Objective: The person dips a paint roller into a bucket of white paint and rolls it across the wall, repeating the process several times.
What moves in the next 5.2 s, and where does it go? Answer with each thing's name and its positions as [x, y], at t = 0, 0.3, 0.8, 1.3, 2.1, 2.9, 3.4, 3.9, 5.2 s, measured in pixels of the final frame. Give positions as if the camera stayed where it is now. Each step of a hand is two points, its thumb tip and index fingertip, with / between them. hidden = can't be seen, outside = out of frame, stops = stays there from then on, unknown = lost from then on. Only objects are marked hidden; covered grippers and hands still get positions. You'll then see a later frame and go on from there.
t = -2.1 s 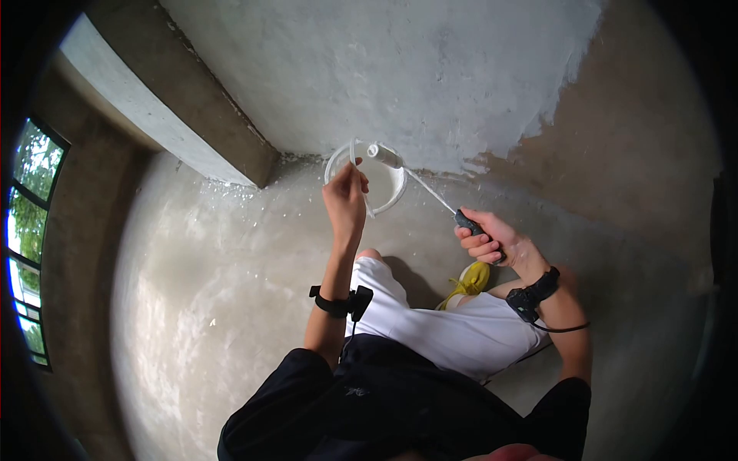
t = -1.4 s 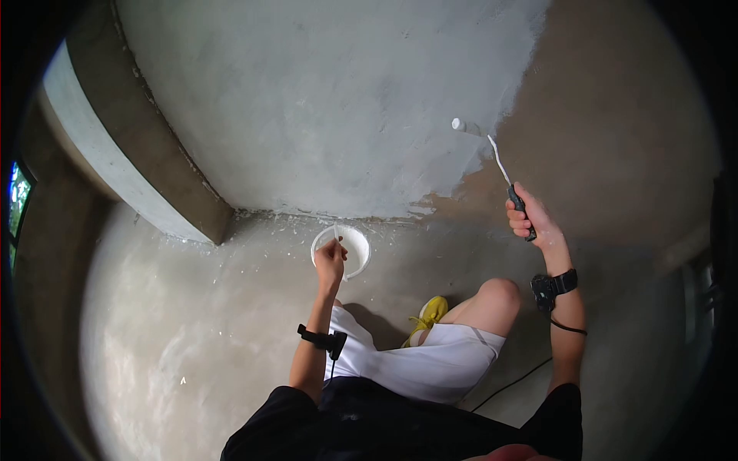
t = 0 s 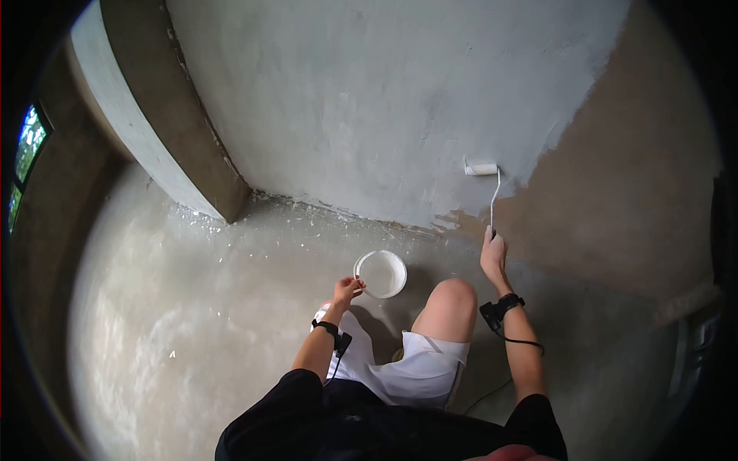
small paint roller: [498, 188] [490, 174] [495, 211] [495, 167] [489, 164] [488, 213] [477, 160] [487, 236] [483, 241]
right hand: [489, 226]/[488, 240] [487, 212]/[486, 224] [488, 240]/[487, 252] [482, 205]/[476, 223] [483, 204]/[480, 220] [480, 243]/[479, 256] [474, 196]/[475, 209] [478, 257]/[477, 269] [473, 261]/[470, 273]

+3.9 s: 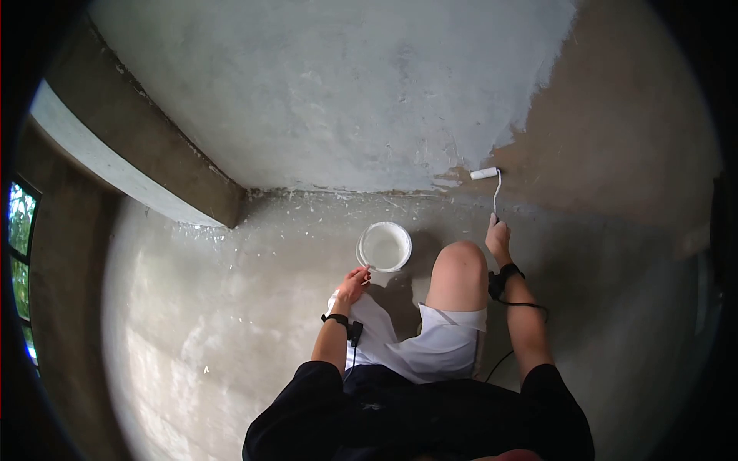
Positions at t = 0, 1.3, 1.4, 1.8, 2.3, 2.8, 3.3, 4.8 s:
small paint roller: [498, 188] [495, 193] [489, 188] [438, 161] [505, 178] [430, 168] [518, 187] [506, 204]
right hand: [493, 212]/[493, 226] [488, 218]/[487, 233] [487, 215]/[489, 226] [459, 192]/[470, 192] [514, 210]/[522, 215] [451, 192]/[463, 190] [527, 215]/[535, 221] [516, 232]/[526, 235]

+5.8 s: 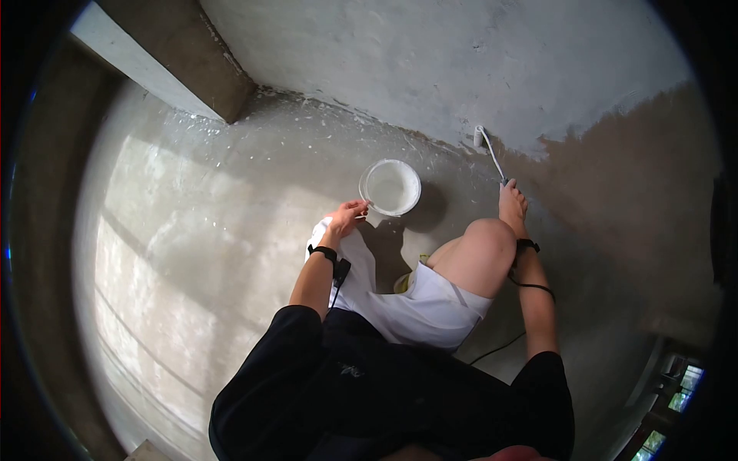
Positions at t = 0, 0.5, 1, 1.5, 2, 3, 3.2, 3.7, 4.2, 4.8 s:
small paint roller: [491, 152] [561, 192] [487, 159] [423, 193] [417, 199] [415, 206] [414, 205] [467, 179] [532, 172] [562, 145]
left hand: [367, 203]/[369, 204] [367, 202]/[370, 202] [365, 202]/[369, 202] [384, 191]/[385, 190] [387, 198]/[389, 196] [366, 200]/[364, 201] [371, 206]/[369, 209] [357, 196]/[352, 201] [339, 216]/[326, 209] [333, 224]/[320, 219]
right hand: [503, 185]/[511, 188] [554, 221]/[558, 229] [500, 188]/[508, 192] [445, 208]/[452, 212] [429, 204]/[436, 206] [462, 217]/[453, 222] [461, 212]/[452, 217] [487, 226]/[486, 234] [520, 208]/[522, 222] [534, 179]/[537, 187]

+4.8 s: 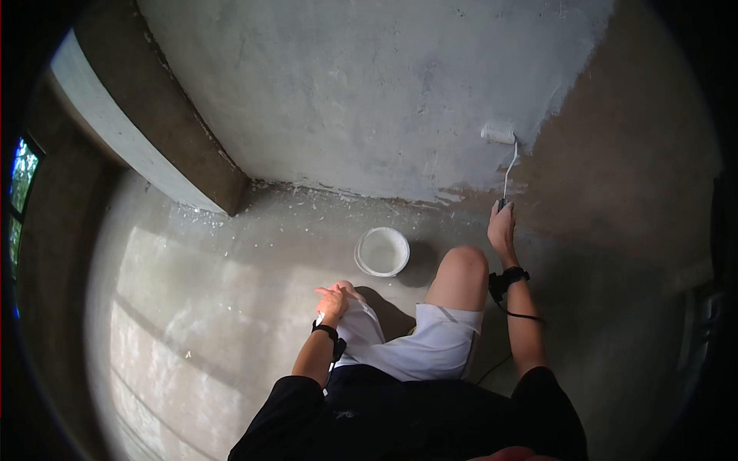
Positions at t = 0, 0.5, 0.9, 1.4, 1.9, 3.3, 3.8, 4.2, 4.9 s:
small paint roller: [512, 163] [504, 180] [510, 141] [500, 194] [512, 190] [504, 166] [496, 185] [476, 194] [475, 181]
right hand: [497, 201]/[503, 207] [493, 216]/[498, 220] [498, 184]/[506, 188] [492, 227]/[498, 229] [504, 219]/[506, 227] [495, 200]/[501, 208] [489, 215]/[495, 224] [480, 224]/[485, 230] [487, 213]/[496, 215]

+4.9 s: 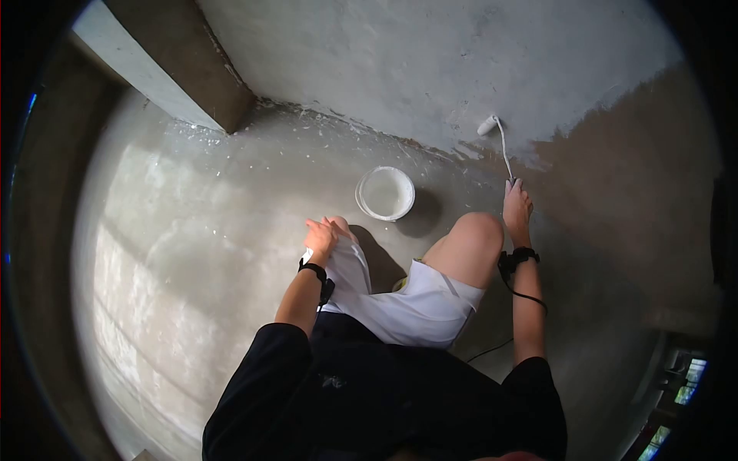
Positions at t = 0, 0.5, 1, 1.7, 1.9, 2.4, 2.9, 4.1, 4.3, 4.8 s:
small paint roller: [504, 144] [512, 159] [490, 154] [491, 160] [465, 151] [529, 178] [470, 157] [499, 172] [474, 166] [514, 180]
left hand: [326, 220]/[309, 223] [326, 218]/[310, 223] [328, 221]/[310, 221] [325, 218]/[307, 223] [325, 219]/[308, 224] [327, 218]/[314, 225] [324, 218]/[314, 227] [326, 217]/[314, 226] [324, 218]/[313, 227] [341, 217]/[320, 217]
right hand: [509, 182]/[517, 187] [523, 196]/[529, 200] [502, 184]/[510, 186] [502, 188]/[510, 190] [480, 177]/[488, 177] [531, 208]/[538, 213] [486, 180]/[494, 180] [507, 200]/[515, 204] [481, 191]/[486, 201] [510, 202]/[501, 213]

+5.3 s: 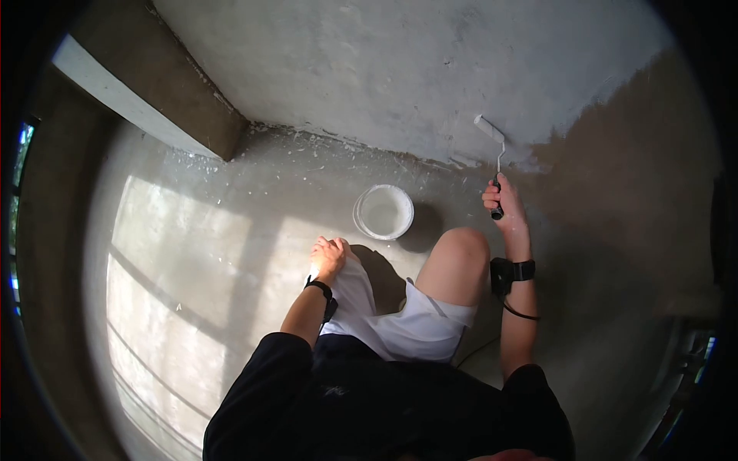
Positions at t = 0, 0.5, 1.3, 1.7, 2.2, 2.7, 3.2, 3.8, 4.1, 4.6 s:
small paint roller: [500, 156] [491, 156] [469, 167] [468, 164] [409, 200] [401, 215] [412, 208] [476, 162] [468, 170] [452, 165]
right hand: [499, 173]/[492, 184] [488, 178]/[483, 187] [467, 173]/[465, 181] [470, 174]/[466, 181] [438, 219]/[445, 216] [424, 220]/[430, 220] [444, 217]/[445, 223] [468, 190]/[463, 204] [461, 185]/[456, 195] [452, 169]/[453, 176]

